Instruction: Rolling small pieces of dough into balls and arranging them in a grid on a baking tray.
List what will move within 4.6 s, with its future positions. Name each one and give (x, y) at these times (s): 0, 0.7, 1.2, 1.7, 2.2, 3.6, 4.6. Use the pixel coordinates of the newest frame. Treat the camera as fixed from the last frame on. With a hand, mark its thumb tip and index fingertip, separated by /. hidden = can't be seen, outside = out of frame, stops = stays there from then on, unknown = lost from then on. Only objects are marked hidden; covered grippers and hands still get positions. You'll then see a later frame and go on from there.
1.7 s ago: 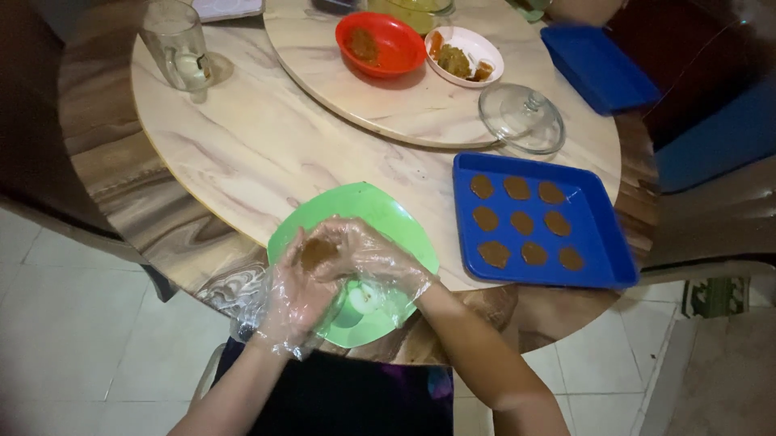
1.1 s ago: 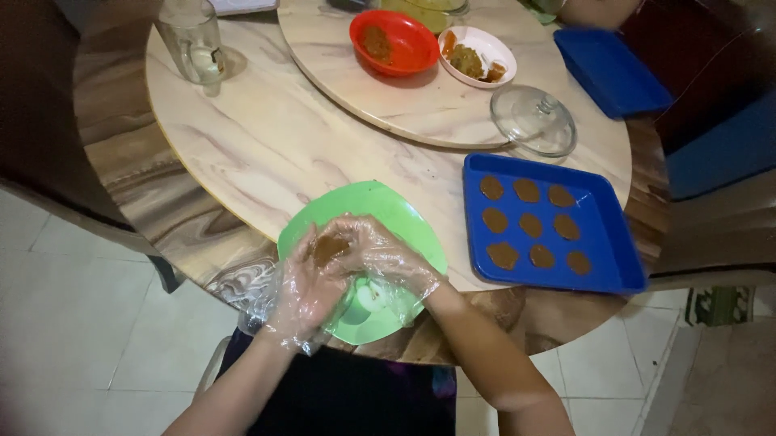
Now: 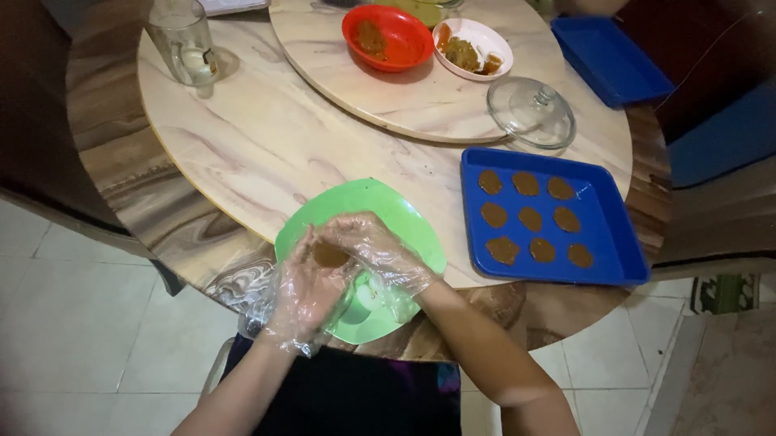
flat oval piece of brown dough: (329, 254) (324, 253) (326, 257) (324, 257) (342, 210) (317, 273) (315, 270)
left hand: (307, 239)/(336, 231) (306, 232)/(336, 229) (305, 232)/(336, 229) (302, 232)/(333, 228) (302, 224)/(339, 216) (284, 229)/(312, 239) (291, 221)/(328, 221)
right hand: (310, 230)/(315, 246) (315, 250)/(309, 243) (313, 238)/(307, 247) (313, 249)/(307, 248) (328, 232)/(326, 209) (322, 255)/(316, 249) (311, 277)/(308, 269)

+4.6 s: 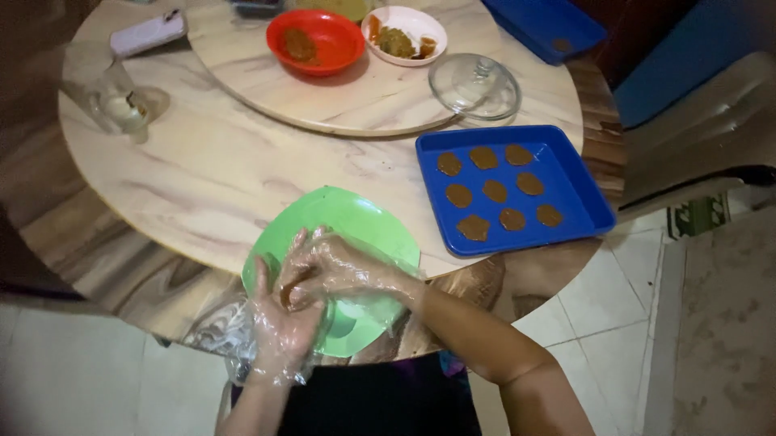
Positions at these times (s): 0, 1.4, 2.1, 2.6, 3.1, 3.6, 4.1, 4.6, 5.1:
flat oval piece of brown dough: (290, 294) (548, 244) (585, 156) (569, 153) (556, 151) (546, 163) stops
left hand: (255, 251)/(295, 241) (258, 258)/(302, 236) (263, 255)/(303, 233) (267, 251)/(305, 230) stops
right hand: (285, 303)/(281, 296) (556, 242)/(553, 233) (589, 152)/(591, 144) (578, 153)/(577, 140) (561, 145)/(559, 135) (555, 161)/(558, 150) (546, 167)/(542, 151) (549, 164)/(542, 149) (550, 168)/(538, 156)

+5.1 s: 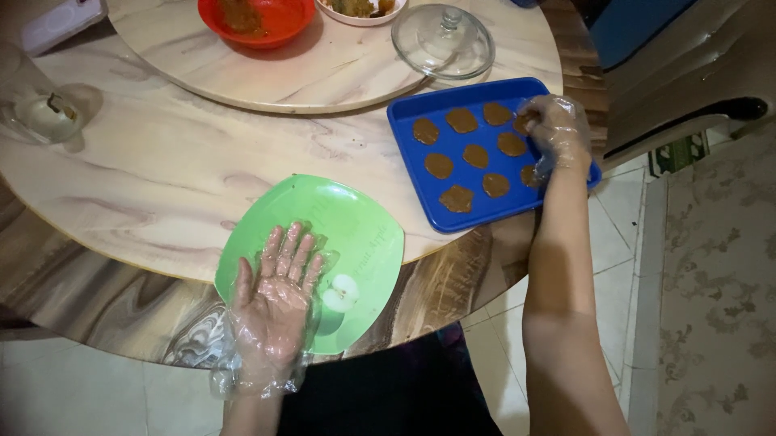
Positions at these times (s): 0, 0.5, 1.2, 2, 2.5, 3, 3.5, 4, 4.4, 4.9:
flat oval piece of brown dough: (524, 124) (524, 122) (528, 120) (528, 121) hidden hidden hidden (534, 138) stops
left hand: (242, 258)/(278, 229) (243, 258)/(279, 229) (247, 259)/(278, 232) (252, 258)/(280, 231) (253, 260)/(282, 232) (253, 259)/(283, 232) (253, 258)/(281, 233) (214, 300)/(214, 267) (232, 305)/(192, 306) (218, 294)/(219, 319)
right hand: (532, 126)/(519, 114) (530, 127)/(520, 112) (520, 132)/(516, 115) (515, 128)/(517, 117) (530, 123)/(523, 115) (534, 124)/(527, 116) (552, 134)/(530, 120) (575, 121)/(582, 104) (571, 155)/(583, 127) (566, 160)/(571, 128)

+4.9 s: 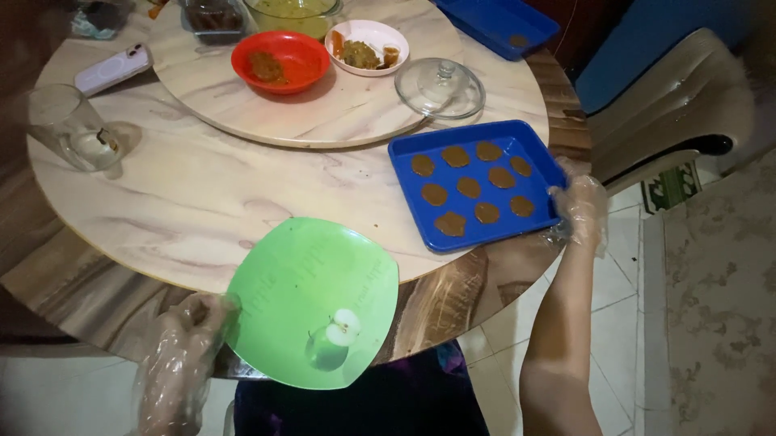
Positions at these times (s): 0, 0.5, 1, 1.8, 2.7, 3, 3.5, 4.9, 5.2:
green plate with apple print: (312, 303) (297, 308) (192, 336) (412, 263) (509, 196) (496, 192) stops
blue baking tray: (480, 185) (469, 190) (360, 222) (272, 250) (297, 242) (325, 244) stops
left hand: (238, 297)/(236, 323) (227, 328)/(214, 288) outside/(79, 401) (317, 293)/(305, 254) (189, 267)/(189, 246) (236, 280)/(221, 255) (247, 179)/(238, 174) (261, 187)/(259, 193) (259, 185)/(258, 188)
right hand: (554, 189)/(557, 160) (544, 191)/(549, 162) (443, 225)/(446, 194) (481, 285)/(476, 255) (550, 216)/(553, 204) (545, 200)/(547, 206) (308, 205)/(297, 192) (315, 210)/(297, 215) (319, 205)/(294, 213)

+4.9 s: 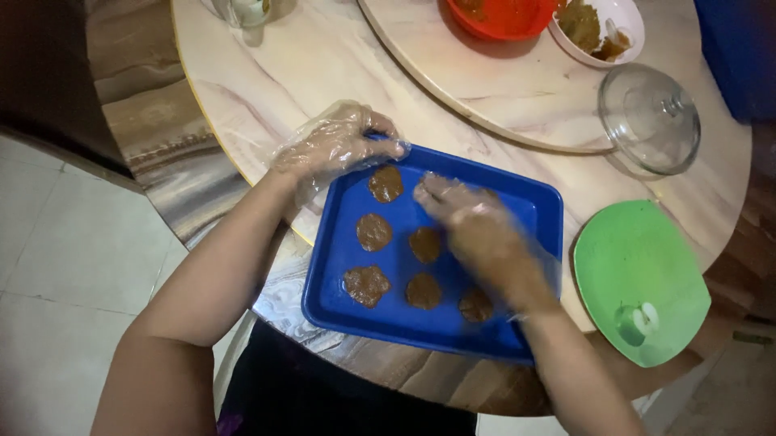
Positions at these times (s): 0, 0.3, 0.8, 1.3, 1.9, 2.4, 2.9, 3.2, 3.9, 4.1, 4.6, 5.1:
left hand: (411, 160)/(402, 161) (408, 153)/(402, 153) (406, 160)/(399, 155) (406, 152)/(399, 148) (398, 154)/(394, 146) (402, 154)/(397, 146) (401, 158)/(397, 150) (398, 159)/(394, 147) (403, 158)/(399, 148) (403, 160)/(402, 148) (369, 206)/(393, 167) (387, 142)/(380, 155)
right hand: (447, 207)/(421, 200) (460, 210)/(425, 201) (483, 204)/(441, 200) (421, 209)/(441, 180) (416, 205)/(426, 178) (409, 195)/(413, 182) (419, 179)/(420, 181) (447, 195)/(435, 191) (455, 201)/(430, 206) (458, 206)/(432, 207) (545, 92)/(557, 89) (550, 88)/(557, 103)

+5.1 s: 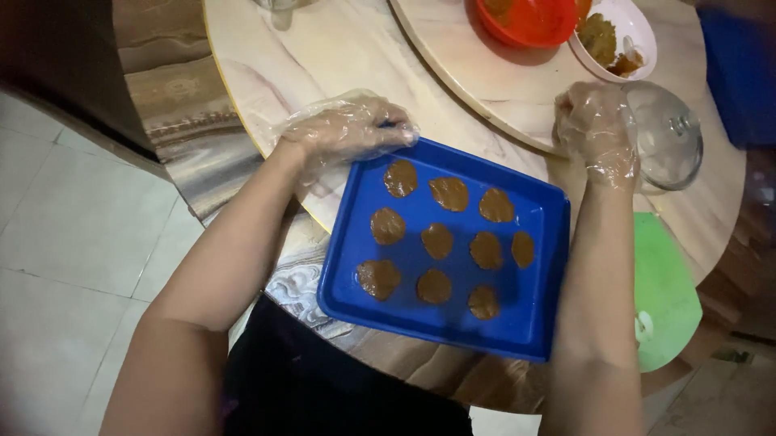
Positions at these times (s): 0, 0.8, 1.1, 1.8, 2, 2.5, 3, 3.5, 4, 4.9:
left hand: (418, 136)/(405, 149) (413, 149)/(408, 143) (412, 127)/(382, 149) (413, 134)/(380, 153) (410, 136)/(396, 146) (405, 137)/(396, 145) (403, 140)/(396, 145) (407, 133)/(392, 140) (407, 134)/(385, 147) (411, 135)/(386, 150)
right hand: (568, 98)/(574, 113) (606, 91)/(589, 91) (540, 133)/(533, 117) (424, 194)/(407, 200) (419, 196)/(408, 202) (418, 195)/(403, 190) (411, 194)/(405, 201) (397, 186)/(389, 182) (403, 186)/(394, 187) (427, 197)/(405, 196)

